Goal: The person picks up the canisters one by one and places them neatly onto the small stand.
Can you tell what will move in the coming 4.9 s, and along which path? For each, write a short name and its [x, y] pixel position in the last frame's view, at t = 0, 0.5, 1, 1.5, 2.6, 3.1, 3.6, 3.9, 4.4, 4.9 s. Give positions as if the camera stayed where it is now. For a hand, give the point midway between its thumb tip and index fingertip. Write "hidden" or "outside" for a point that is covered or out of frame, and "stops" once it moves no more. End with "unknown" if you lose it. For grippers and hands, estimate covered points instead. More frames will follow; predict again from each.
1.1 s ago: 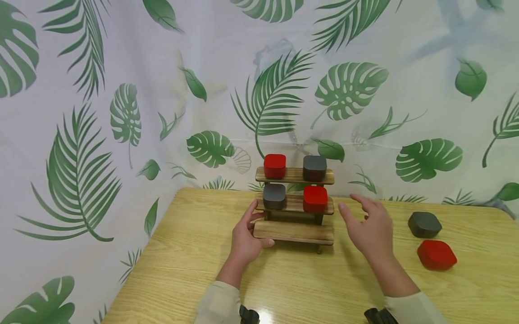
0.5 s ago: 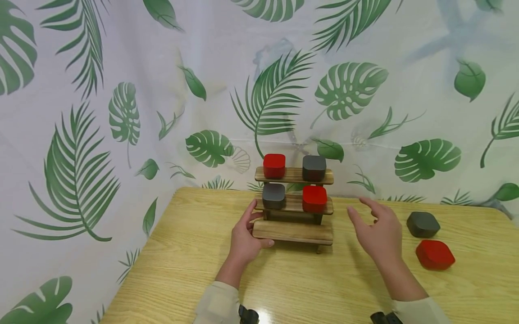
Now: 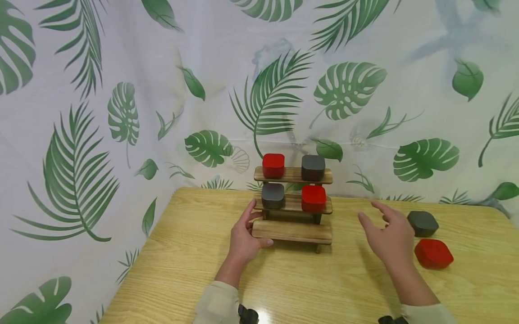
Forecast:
right hand: [366, 203] [374, 209] [384, 212] [394, 217] [420, 231] [423, 237] [420, 239] [419, 240] [418, 239] [415, 237]

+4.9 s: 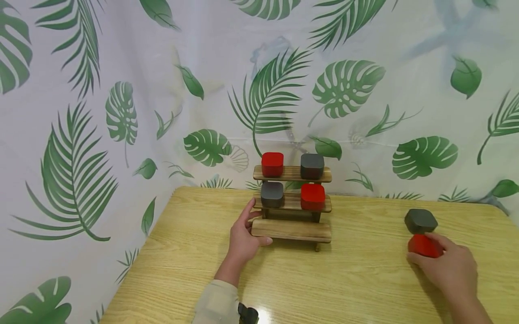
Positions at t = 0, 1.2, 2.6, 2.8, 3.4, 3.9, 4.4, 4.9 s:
red canister: [425, 247] [405, 243] [371, 240] [366, 239] [355, 239] [345, 237] [337, 234] [324, 232]
right hand: [414, 235] [395, 232] [364, 230] [360, 230] [350, 229] [341, 228] [335, 224] [323, 222]

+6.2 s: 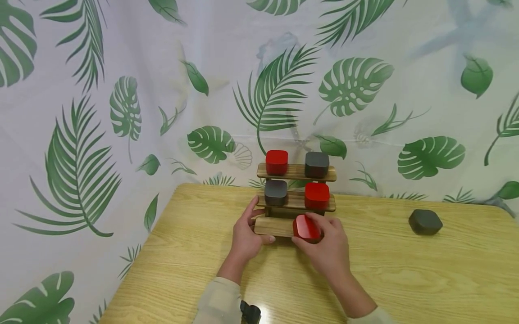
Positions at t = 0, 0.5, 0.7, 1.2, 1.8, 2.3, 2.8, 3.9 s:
red canister: [307, 229] [297, 226] [294, 226] [284, 225] [277, 224] stops
right hand: [304, 221] [295, 219] [292, 218] [283, 217] [276, 217] [276, 216] [276, 216] [286, 219]

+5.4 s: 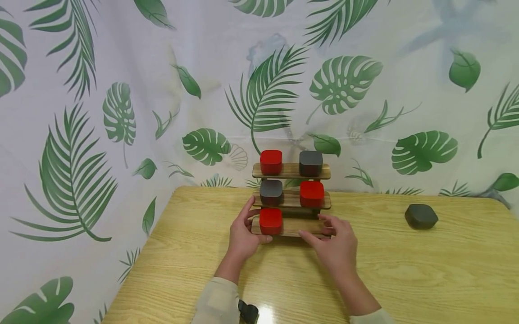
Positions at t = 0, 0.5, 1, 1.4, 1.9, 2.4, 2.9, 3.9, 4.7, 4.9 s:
right hand: [313, 219] [322, 218] [336, 216] [350, 216] [364, 216] [378, 216] [388, 213] [401, 210] [404, 204] [404, 203]

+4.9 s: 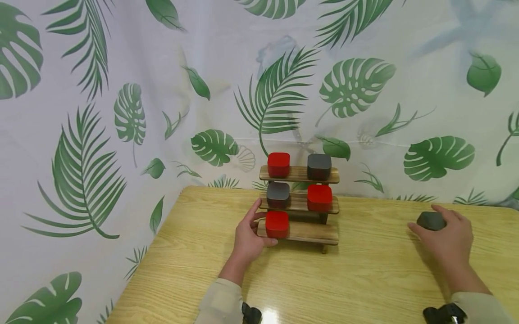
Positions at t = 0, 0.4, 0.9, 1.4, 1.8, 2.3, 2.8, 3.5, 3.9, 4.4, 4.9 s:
dark gray canister: [431, 221] [431, 221] [429, 219] [429, 220] [427, 218] [423, 217] [417, 217] [412, 217] [406, 217] [396, 218] [385, 221]
right hand: [416, 209] [417, 209] [415, 210] [414, 212] [411, 209] [406, 208] [401, 207] [395, 208] [391, 207] [381, 209] [372, 212]

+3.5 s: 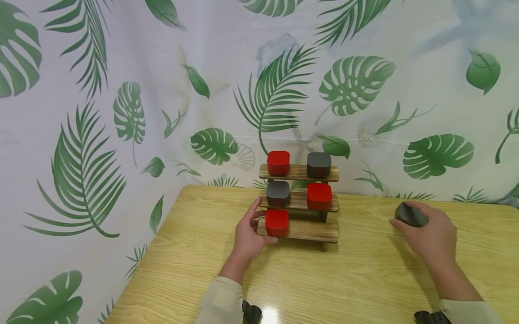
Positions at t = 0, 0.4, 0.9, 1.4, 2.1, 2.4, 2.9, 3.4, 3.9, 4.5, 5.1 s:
dark gray canister: [411, 215] [406, 215] [395, 216] [385, 219] [370, 223] [364, 224] [350, 228] [342, 229] [335, 228] [327, 228] [321, 227]
right hand: [394, 206] [390, 206] [381, 207] [371, 210] [357, 214] [352, 215] [341, 219] [333, 219] [326, 220] [319, 220] [314, 220]

